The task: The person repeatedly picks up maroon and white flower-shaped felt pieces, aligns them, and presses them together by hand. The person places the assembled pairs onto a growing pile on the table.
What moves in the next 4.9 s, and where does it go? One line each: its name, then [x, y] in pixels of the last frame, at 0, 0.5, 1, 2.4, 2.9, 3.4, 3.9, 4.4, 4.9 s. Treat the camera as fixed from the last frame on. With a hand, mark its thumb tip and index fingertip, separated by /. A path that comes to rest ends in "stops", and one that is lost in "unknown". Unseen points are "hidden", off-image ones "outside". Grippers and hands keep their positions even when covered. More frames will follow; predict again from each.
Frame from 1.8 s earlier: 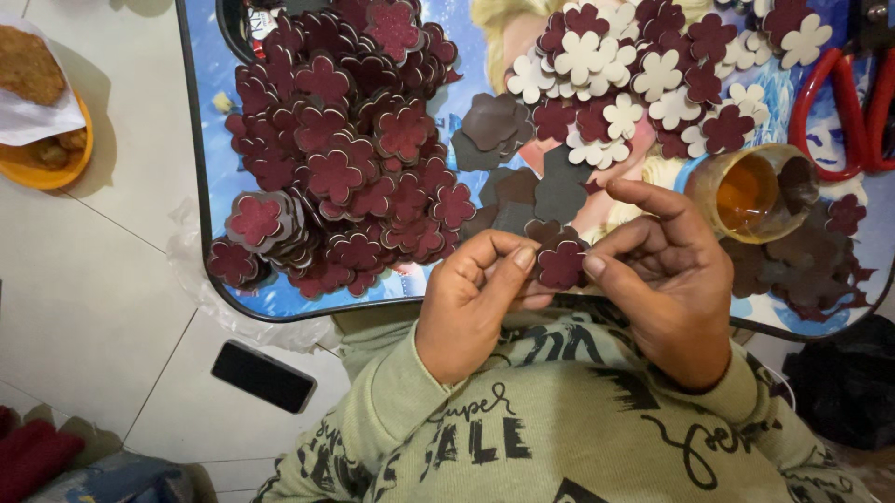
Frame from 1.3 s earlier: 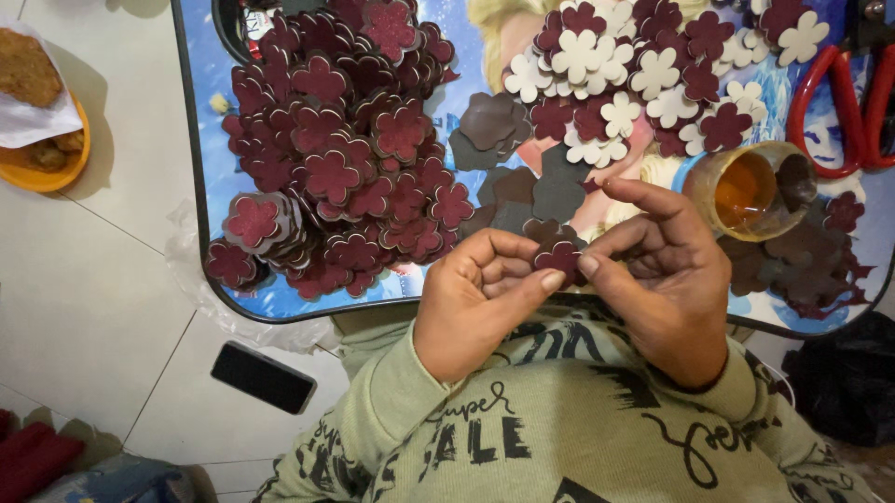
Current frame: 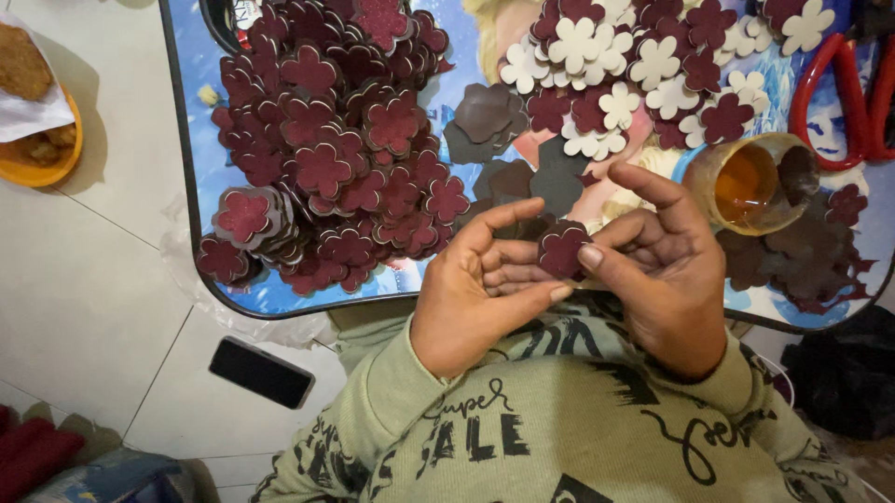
maroon felt flower with dark backing: [564, 251] [563, 249] [563, 252] [557, 254] [563, 258] [556, 253] [500, 279] [197, 243] [206, 250]
left hand: [554, 294]/[534, 206] [549, 276]/[529, 203] [545, 267]/[525, 202] [548, 258]/[527, 188] [552, 269]/[528, 189] [542, 266]/[518, 193] [473, 284]/[454, 206] [185, 246]/[159, 229] [238, 258]/[179, 229]
right hand: [593, 253]/[622, 171] [592, 252]/[615, 173] [590, 253]/[613, 173] [607, 249]/[624, 168] [587, 265]/[619, 164] [584, 271]/[607, 176] [572, 301]/[615, 167] [614, 259]/[628, 144] [598, 244]/[617, 141]

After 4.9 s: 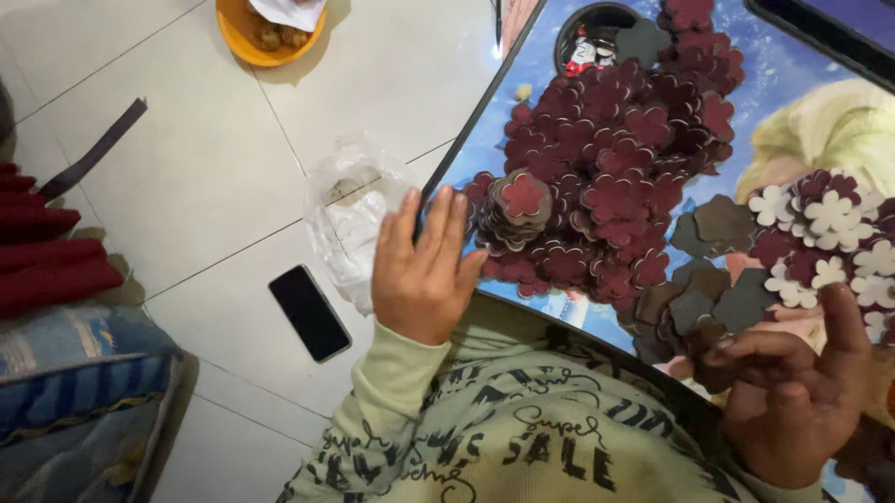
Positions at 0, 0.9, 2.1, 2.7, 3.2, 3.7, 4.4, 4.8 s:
maroon and white felt flower: hidden hidden [852, 311] [850, 415] [845, 418] [822, 417] [758, 436] [806, 419]
left hand: [476, 242]/[453, 197] [750, 319]/[777, 302] [837, 295]/[851, 281] [829, 407]/[843, 337] [826, 410]/[840, 341] [800, 404]/[814, 335] [738, 415]/[740, 376] [731, 356]/[743, 331]
right hand: [791, 397]/[826, 322] outside outside outside [836, 446]/[844, 430] [841, 449]/[836, 431] [764, 444]/[871, 446] [810, 437]/outside

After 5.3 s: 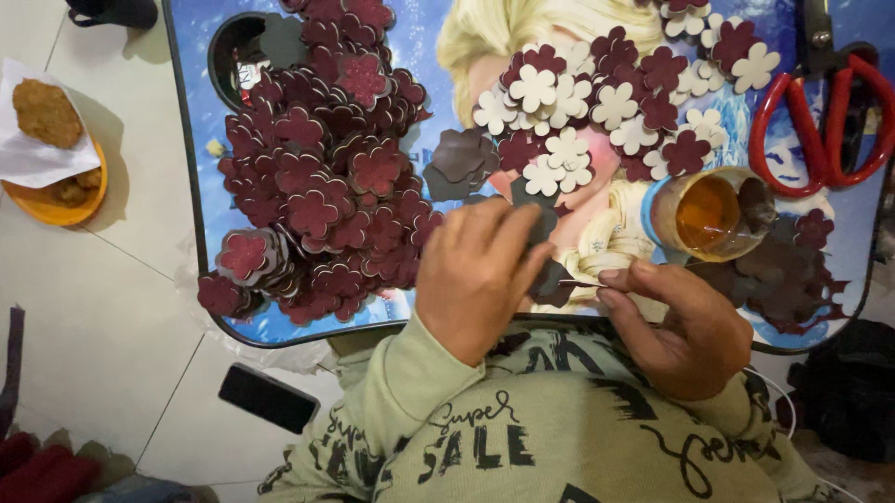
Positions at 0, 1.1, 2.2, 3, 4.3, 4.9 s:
maroon and white felt flower: [583, 284] [546, 291] [540, 289] [536, 296] [544, 282] [478, 266]
dark flower-shaped backing piece: [537, 221] [542, 278] [536, 281] [534, 289] [543, 280] [476, 264]
left hand: [544, 251]/[529, 208] [513, 269]/[542, 265] [504, 267]/[537, 268] [516, 292]/[527, 270] [518, 295]/[491, 218] [434, 281]/[378, 198]
right hand: [607, 288]/[645, 259] [576, 292]/[595, 217] [557, 284]/[583, 209] [562, 298]/[584, 211] [551, 288]/[581, 194] [588, 260]/[594, 178]

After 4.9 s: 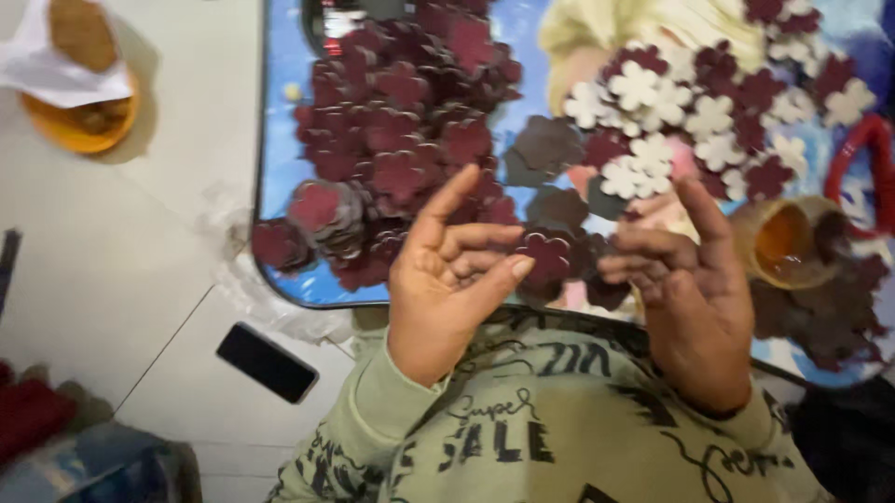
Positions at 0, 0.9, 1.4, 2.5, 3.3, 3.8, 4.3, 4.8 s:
maroon and white felt flower: [545, 260] [266, 247] stops
dark flower-shaped backing piece: [545, 257] [266, 247] stops
maroon and white felt flower: hidden hidden hidden [668, 265] [669, 284] [652, 285] [649, 293] [654, 288]
left hand: [517, 267]/[466, 175] [168, 231]/[57, 207] [586, 174]/[601, 115] [639, 265]/[649, 246] [649, 278]/[652, 217] [633, 273]/[632, 213] [624, 276]/[623, 216] [578, 179]/[578, 149]
right hand: [678, 269]/[688, 189] [696, 260]/[737, 191] [795, 316]/[821, 288] [755, 314]/[812, 284] [685, 314]/[678, 289] [683, 306]/[674, 281] [677, 302]/[722, 287] [677, 297]/[715, 276]

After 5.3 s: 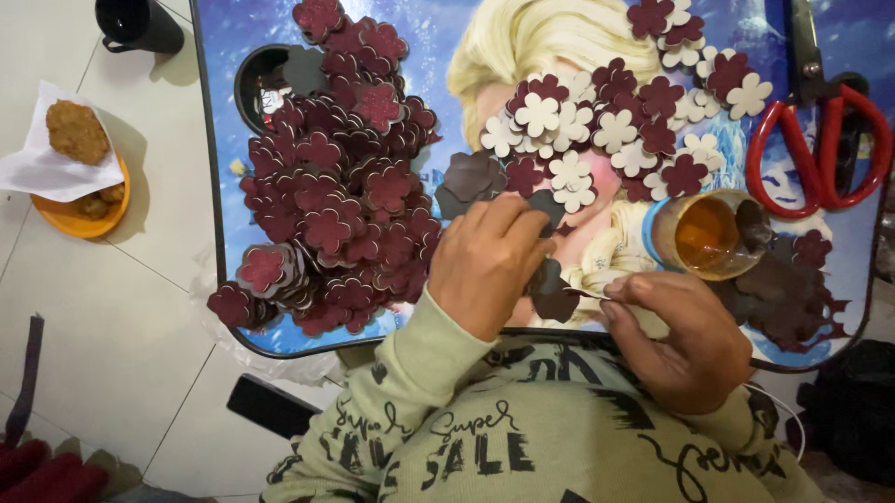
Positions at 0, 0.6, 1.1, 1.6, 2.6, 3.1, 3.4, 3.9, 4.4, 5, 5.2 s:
maroon and white felt flower: [587, 293] [590, 311] [570, 317] [564, 303] [550, 297] [545, 298] [548, 300] stops
dark flower-shaped backing piece: [543, 212] [558, 256] [566, 289] [565, 295] [553, 293] [548, 295] [551, 297] stops
left hand: [551, 248]/[542, 226] [531, 249]/[555, 228] [537, 283]/[563, 269] [534, 291]/[562, 276] [543, 303]/[552, 277] [535, 298]/[546, 276] [537, 302]/[546, 280] [542, 310]/[549, 280] [531, 292]/[522, 231] [545, 314]/[528, 236] [545, 315]/[530, 236]
right hand: [609, 303]/[639, 277] [616, 321]/[657, 276] [607, 328]/[636, 266] [602, 310]/[630, 251] [584, 301]/[608, 248] [589, 301]/[616, 241] [589, 302]/[610, 237] [576, 299]/[608, 230] [582, 299]/[618, 223] [584, 298]/[623, 217] [578, 306]/[614, 219]

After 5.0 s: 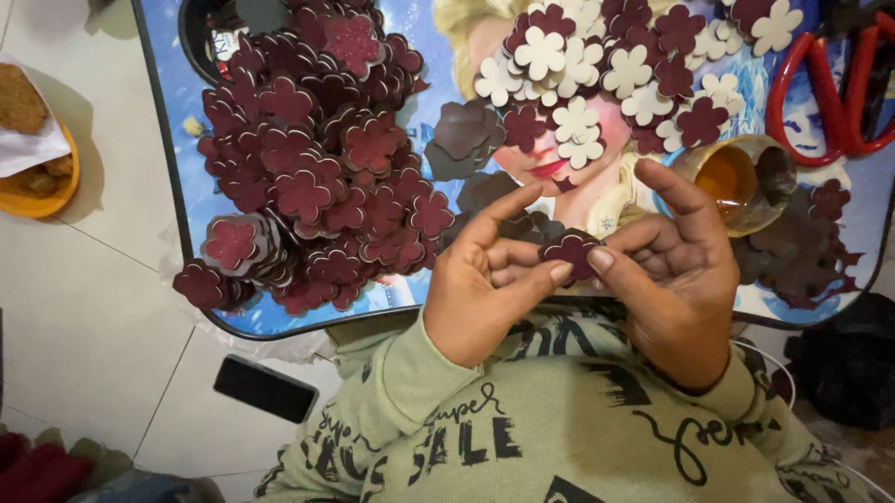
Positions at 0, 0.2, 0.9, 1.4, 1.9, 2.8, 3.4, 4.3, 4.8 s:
maroon and white felt flower: [572, 257] [573, 260] [494, 273] [233, 308] [156, 286] [193, 285] [216, 281] stops
dark flower-shaped backing piece: [572, 254] [573, 257] [493, 271] [233, 308] [156, 286] [193, 285] [216, 281] stops
white felt flower: hidden hidden hidden hidden hidden [571, 119] [571, 119] [571, 157] [590, 225]
left hand: [559, 276]/[537, 190] [559, 277]/[540, 190] [466, 309]/[463, 257] [218, 320]/[198, 305] [139, 279]/[107, 267] [232, 301]/[173, 278] [561, 180]/[567, 143] [560, 168]/[569, 153] [579, 237]/[563, 159]
right hand: [601, 256]/[644, 165] [595, 266]/[634, 168] [517, 281]/[541, 159] [423, 322]/[427, 173] [459, 256]/[480, 145] [561, 277]/[632, 176] [699, 232]/[756, 202] [689, 251]/[748, 199] [682, 308]/[693, 263]

